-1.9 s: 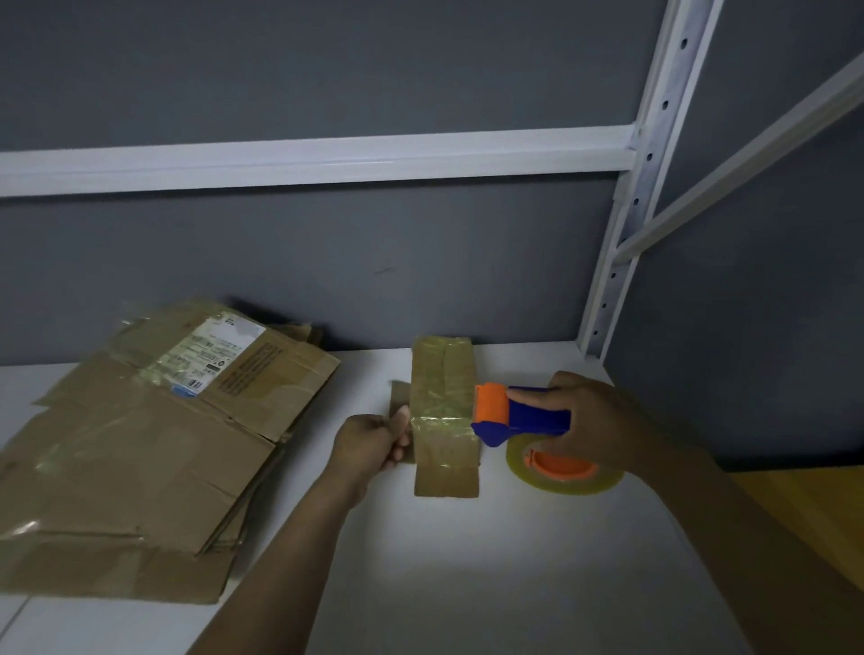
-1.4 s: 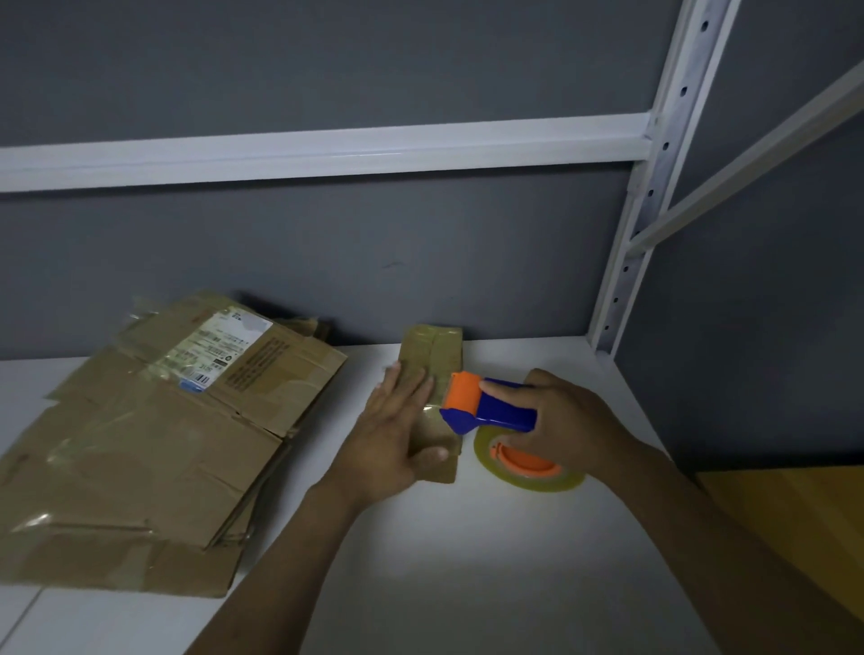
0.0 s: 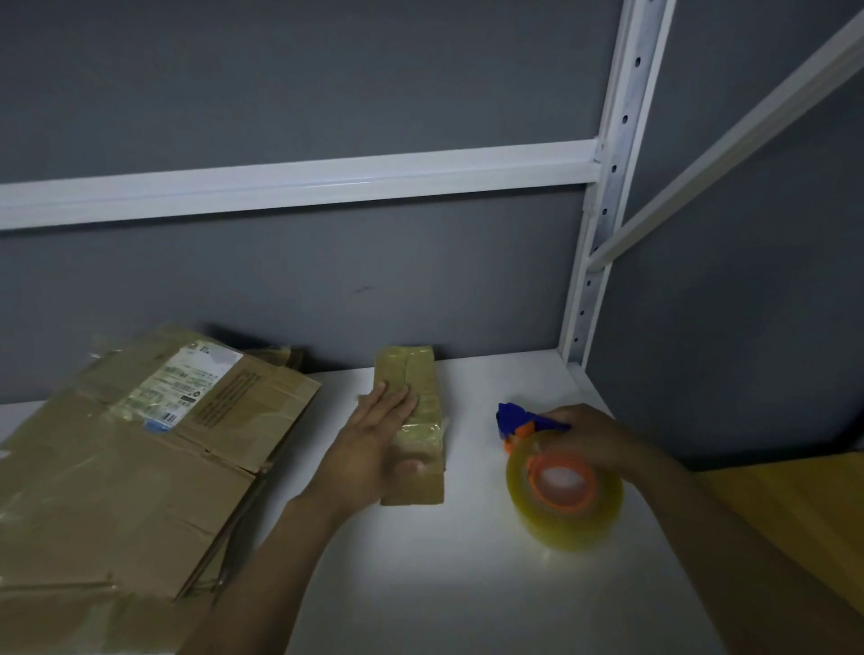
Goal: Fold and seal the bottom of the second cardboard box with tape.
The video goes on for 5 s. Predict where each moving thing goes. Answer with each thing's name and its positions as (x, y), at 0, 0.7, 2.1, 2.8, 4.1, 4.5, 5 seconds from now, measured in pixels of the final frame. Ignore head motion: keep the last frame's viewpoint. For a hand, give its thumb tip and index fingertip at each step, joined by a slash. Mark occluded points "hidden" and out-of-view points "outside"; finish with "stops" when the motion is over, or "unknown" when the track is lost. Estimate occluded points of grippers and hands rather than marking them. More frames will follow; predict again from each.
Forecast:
small narrow cardboard box: (410, 420) (408, 419) (403, 425) (405, 439) (400, 445) (410, 445) (410, 427)
left hand: (434, 466)/(415, 385) (425, 462)/(413, 392) (406, 438)/(385, 419) (398, 426)/(386, 386) (416, 447)/(354, 383) (384, 419)/(331, 407) (392, 458)/(348, 432)
right hand: (528, 446)/(530, 445) (436, 423)/(434, 442) (417, 426)/(414, 419) (465, 423)/(433, 414) (403, 426)/(418, 380) (447, 402)/(452, 369) (461, 394)/(466, 452)

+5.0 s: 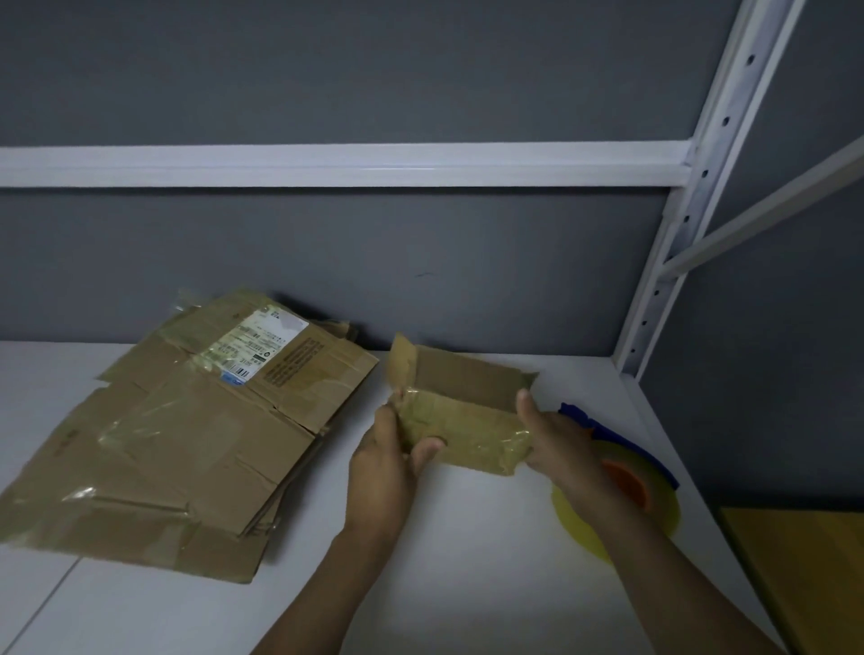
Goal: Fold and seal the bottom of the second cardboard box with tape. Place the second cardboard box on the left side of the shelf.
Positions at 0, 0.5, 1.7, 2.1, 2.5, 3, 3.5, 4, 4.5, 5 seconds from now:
small narrow cardboard box: (462, 412) (460, 434) (473, 430) (477, 430) (482, 426) (67, 467) outside outside outside outside
left hand: (442, 439)/(401, 408) (435, 451)/(414, 431) (451, 454)/(424, 357) (447, 454)/(383, 349) (466, 463)/(402, 371) (179, 447)/(99, 348) outside outside outside outside
right hand: (516, 386)/(513, 445) (489, 440)/(504, 415) (521, 396)/(518, 370) (502, 431)/(516, 389) (493, 451)/(514, 391) (233, 434)/(298, 357) outside outside outside outside

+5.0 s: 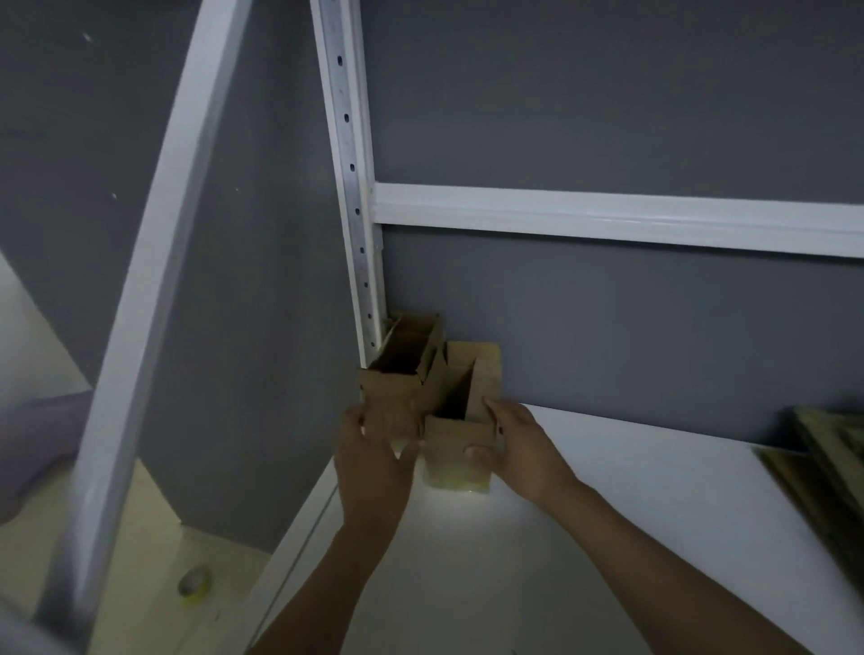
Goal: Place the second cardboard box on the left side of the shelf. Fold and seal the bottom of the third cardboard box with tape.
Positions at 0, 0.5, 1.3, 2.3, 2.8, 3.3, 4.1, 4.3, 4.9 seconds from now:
small narrow cardboard box: (462, 416) (454, 390) (583, 468) hidden hidden hidden hidden hidden hidden
brown cardboard box with white and blue label: (844, 452) (844, 452) (844, 452) outside outside outside outside outside outside
left hand: (420, 448)/(382, 410) (418, 424)/(349, 377) (832, 577)/(751, 509) outside outside outside outside outside outside
right hand: (464, 445)/(485, 392) (467, 412)/(485, 374) outside outside unknown

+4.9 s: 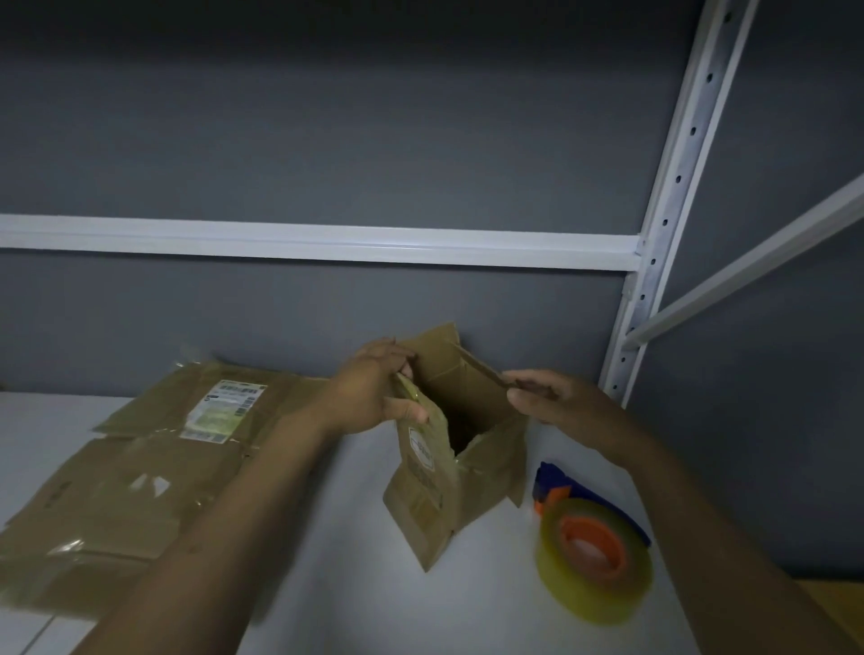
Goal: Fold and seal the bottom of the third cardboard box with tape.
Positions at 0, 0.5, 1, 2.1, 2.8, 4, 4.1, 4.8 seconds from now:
blue and orange tape dispenser: (591, 543) (591, 543) (591, 543) (591, 543) (591, 543) (535, 405) (529, 408) (511, 406)
brown cardboard box with white and blue label: (459, 443) (457, 450) (473, 442) (455, 451) (454, 499) (463, 482) (448, 465) (448, 465)
left hand: (431, 417)/(413, 385) (452, 431)/(402, 452) (458, 436)/(446, 393) (413, 397)/(357, 360) (431, 441)/(423, 440) (464, 396)/(488, 410) (439, 357)/(471, 384) (454, 361)/(461, 363)
right hand: (508, 394)/(497, 377) (479, 389)/(490, 380) (533, 375)/(521, 378) (469, 423)/(465, 401) (473, 450)/(465, 431) (546, 411)/(569, 387) (539, 413)/(564, 383) (507, 402)/(503, 340)

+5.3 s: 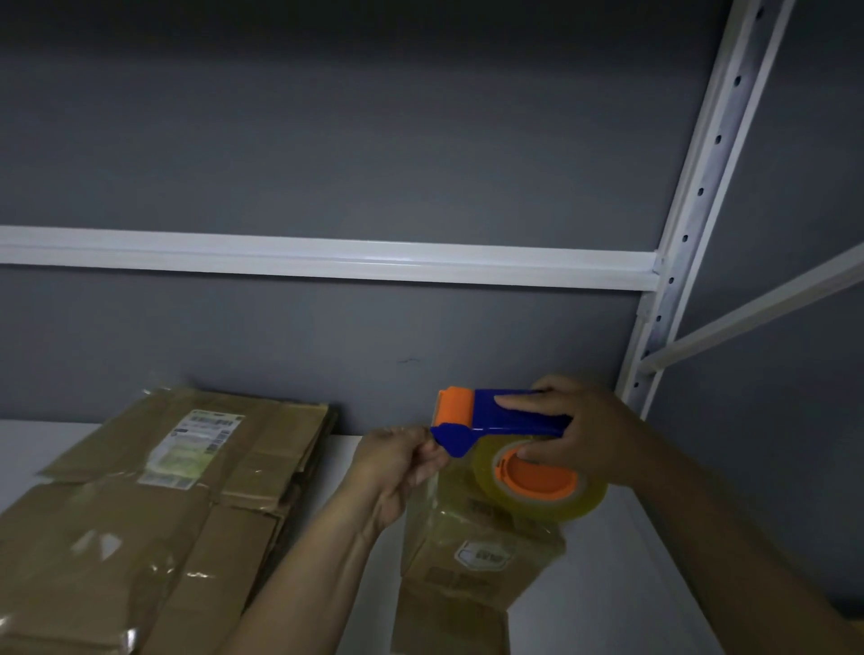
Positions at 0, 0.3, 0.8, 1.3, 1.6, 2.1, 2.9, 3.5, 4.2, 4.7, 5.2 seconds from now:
blue and orange tape dispenser: (522, 455) (500, 451) (550, 462) (535, 474) (532, 474) (529, 473) (579, 524) (578, 578) (554, 582) (584, 597) (596, 607)
brown cardboard box with white and blue label: (475, 543) (475, 543) (475, 543) (475, 543) (475, 543) (434, 537) (454, 536) (464, 540) (472, 557) (488, 566) (474, 545)
left hand: (428, 438)/(430, 440) (423, 433)/(423, 438) (399, 445)/(409, 447) (385, 453)/(387, 475) (384, 472)/(381, 486) (399, 464)/(404, 439) (450, 554)/(449, 442) (471, 567)/(469, 452) (499, 575)/(474, 454) (490, 581)/(482, 459) (480, 569)/(477, 460)
right hand: (509, 449)/(498, 392) (488, 444)/(480, 385) (525, 463)/(500, 410) (510, 474)/(484, 425) (505, 476)/(478, 427) (507, 477)/(480, 428) (548, 513)/(531, 456) (566, 586)/(560, 506) (535, 534)/(542, 511) (589, 548)/(590, 568) (510, 491)/(522, 474)

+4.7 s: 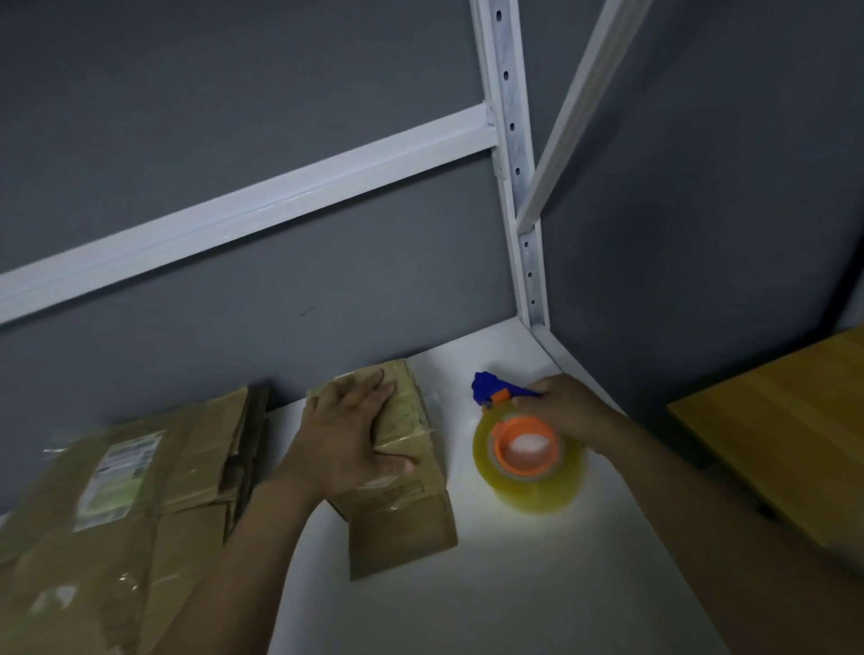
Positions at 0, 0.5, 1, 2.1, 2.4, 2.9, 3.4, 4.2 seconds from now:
blue and orange tape dispenser: (524, 443) (537, 446) (537, 446) (537, 446) (532, 445) (469, 394) (436, 406) (467, 374)
brown cardboard box with white and blue label: (385, 459) (373, 451) (369, 450) (359, 418) (369, 414) (347, 423) stops
left hand: (413, 468)/(390, 371) (402, 463)/(384, 374) (403, 459)/(383, 377) (362, 436)/(339, 407) (373, 444)/(341, 401) (459, 424)/(427, 371) (349, 374)/(365, 393) (294, 426)/(305, 447)
right hand: (507, 404)/(515, 419) (426, 388)/(435, 369) (391, 388)/(389, 385) (428, 380)/(434, 353) (522, 420)/(525, 405) (461, 391)/(472, 326) (433, 416)/(412, 332) (448, 379)/(413, 322)

